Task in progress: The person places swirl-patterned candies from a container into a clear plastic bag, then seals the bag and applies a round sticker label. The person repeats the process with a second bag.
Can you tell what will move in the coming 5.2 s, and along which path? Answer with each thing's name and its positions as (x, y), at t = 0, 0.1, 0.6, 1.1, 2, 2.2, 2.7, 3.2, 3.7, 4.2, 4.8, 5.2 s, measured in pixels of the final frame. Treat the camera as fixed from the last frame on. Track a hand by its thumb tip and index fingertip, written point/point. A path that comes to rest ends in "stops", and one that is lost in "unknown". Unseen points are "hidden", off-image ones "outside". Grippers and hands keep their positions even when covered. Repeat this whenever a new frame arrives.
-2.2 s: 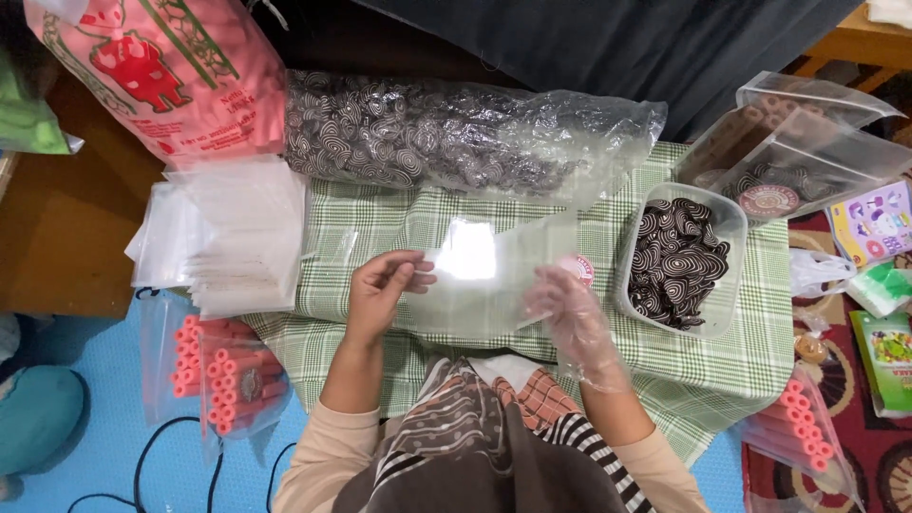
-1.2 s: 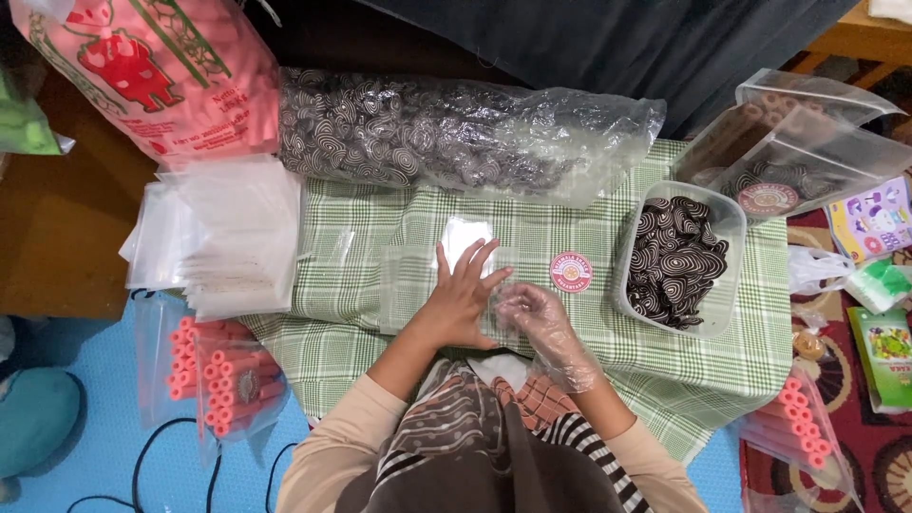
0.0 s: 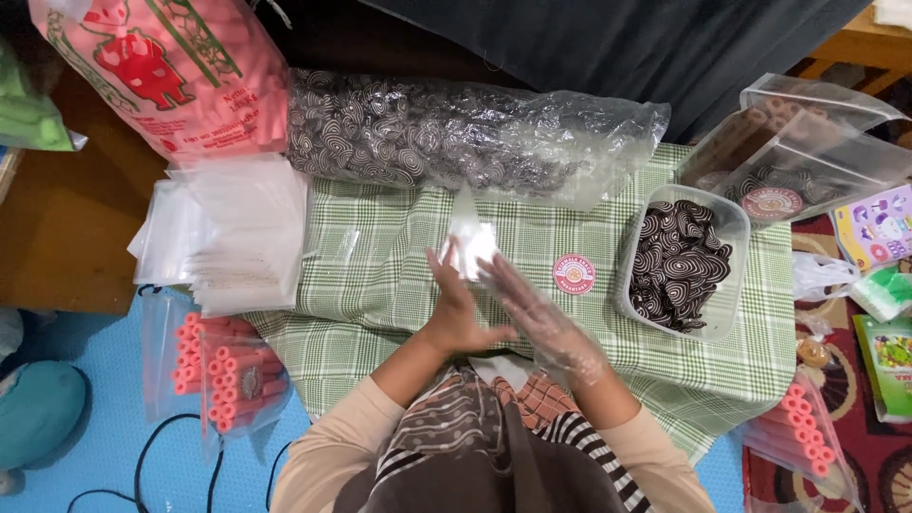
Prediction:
clear plastic bag: (473, 256) (500, 282) (491, 288) (510, 298) (505, 314) (509, 319) (509, 320) (510, 320) (512, 302) (507, 315) (502, 318) (438, 274)
left hand: (519, 349)/(495, 278) (489, 306)/(417, 226) (506, 310)/(472, 241) (464, 256)/(467, 244) (479, 278)/(463, 222) (482, 286)/(465, 223) (486, 288)/(466, 225) (466, 296)/(466, 224) (451, 263)/(457, 269) (453, 291)/(461, 230) (446, 304)/(457, 228) (380, 273)/(364, 203)
right hand: (508, 311)/(483, 263) (508, 327)/(485, 274) (475, 293)/(448, 262) (473, 307)/(471, 254) (465, 309)/(462, 264) (466, 305)/(466, 257) (538, 343)/(541, 299) (472, 300)/(478, 240) (473, 307)/(483, 243) (465, 310)/(467, 247) (472, 324)/(468, 260) (514, 312)/(506, 261)

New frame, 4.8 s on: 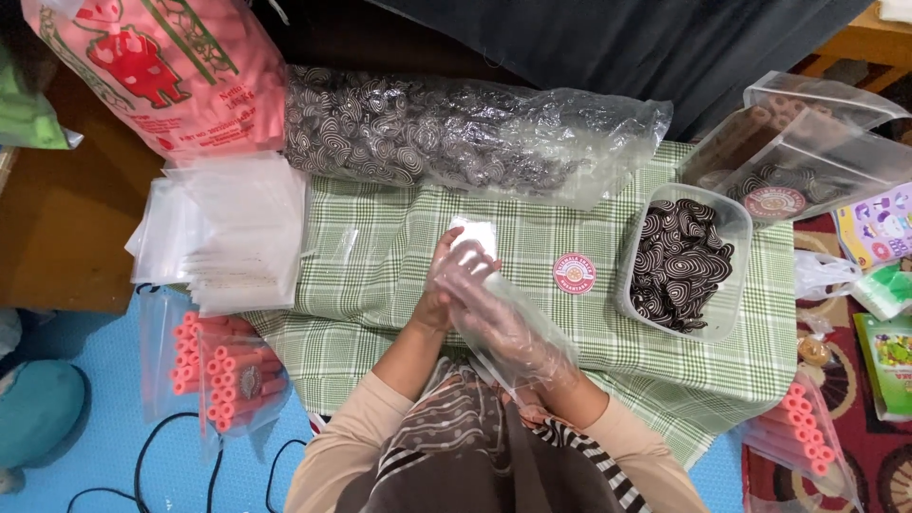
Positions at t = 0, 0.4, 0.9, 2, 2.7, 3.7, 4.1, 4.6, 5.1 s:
clear plastic bag: (502, 319) (437, 274) (438, 276) (437, 294) (433, 282) (450, 287) (455, 287) (466, 287) (464, 284)
plastic tub of swirl candies: (684, 262) (684, 262) (684, 262) (684, 262) (687, 265) (666, 274) stops
dark swirl candy: hidden hidden hidden hidden hidden hidden (647, 276) (524, 292) (421, 270)
left hand: (445, 304)/(456, 227) (378, 273)/(362, 203) (366, 276)/(351, 209) (478, 336)/(503, 257) (472, 316)/(488, 249) (494, 329)/(515, 256) (502, 323)/(519, 251) (509, 329)/(526, 258) (507, 324)/(526, 257)
right hand: (471, 326)/(467, 260) (514, 312)/(505, 261) (537, 303)/(523, 278) (485, 317)/(473, 318) (618, 284)/(630, 307) (615, 292)/(623, 272) (625, 286)/(643, 271) (541, 307)/(538, 291) (622, 259)/(615, 254)

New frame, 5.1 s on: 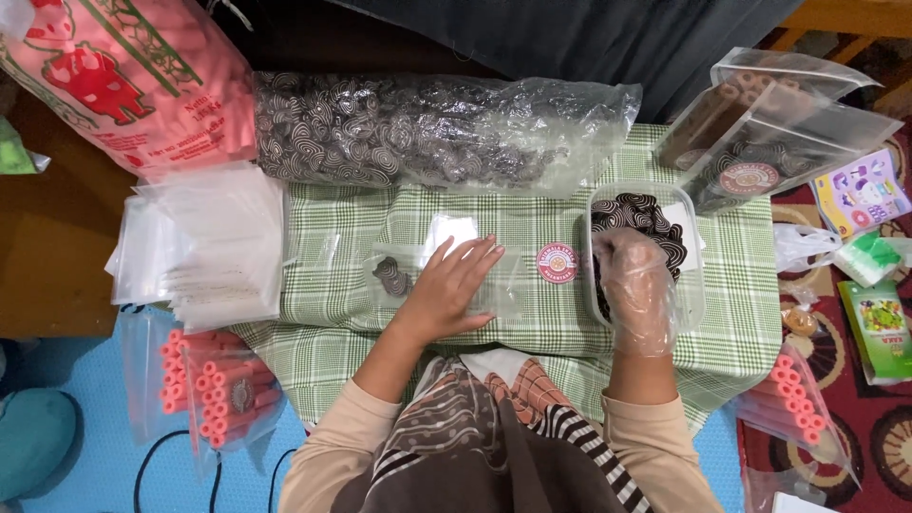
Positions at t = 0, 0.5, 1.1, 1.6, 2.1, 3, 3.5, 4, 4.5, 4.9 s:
dark swirl candy: hidden (504, 290) (413, 276) (413, 276) (413, 276) hidden hidden hidden hidden hidden
handful of dark swirl candies: hidden hidden hidden hidden (641, 269) (546, 278) (553, 284) (531, 283) (406, 277) (406, 277)
right hand: (599, 245)/(592, 239) (518, 297)/(519, 285) (605, 292)/(591, 260) (601, 285)/(596, 262) (611, 277)/(619, 253) (538, 302)/(535, 273) (560, 299)/(550, 268) (521, 300)/(520, 277) (612, 271)/(618, 241) (605, 277)/(602, 223)

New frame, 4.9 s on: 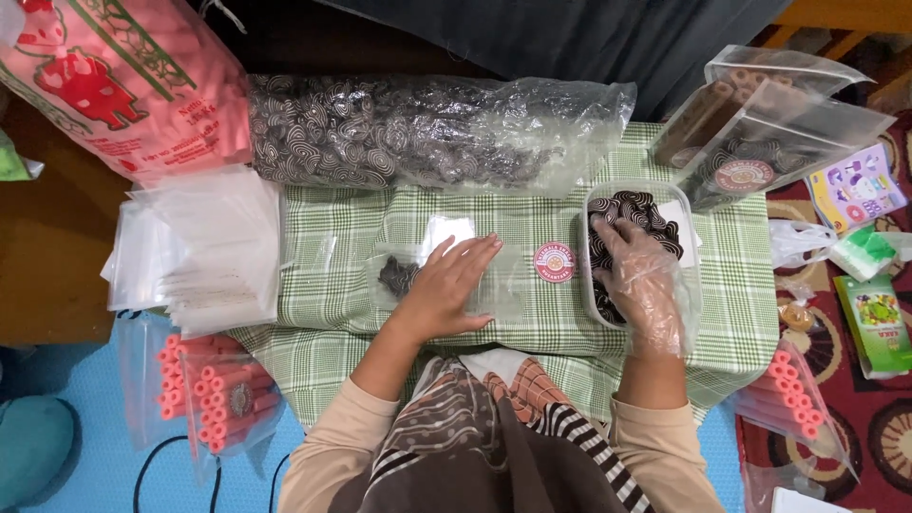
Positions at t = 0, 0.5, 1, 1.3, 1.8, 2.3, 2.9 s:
clear plastic bag: (446, 284) (445, 283) (444, 282) (444, 283) (446, 285) (449, 286) (431, 259)
handful of dark swirl candies: hidden hidden (622, 261) (618, 286) (537, 292) (510, 288) (421, 279)
left hand: (490, 323)/(501, 247) (491, 323)/(501, 247) (491, 321)/(500, 244) (493, 321)/(500, 245) (493, 327)/(498, 247) (498, 326)/(507, 248) (454, 299)/(402, 198)
right hand: (602, 275)/(598, 221) (601, 270)/(592, 246) (600, 272)/(600, 250) (614, 297)/(615, 270) (527, 305)/(524, 281) (507, 307)/(503, 271) (606, 313)/(600, 274)

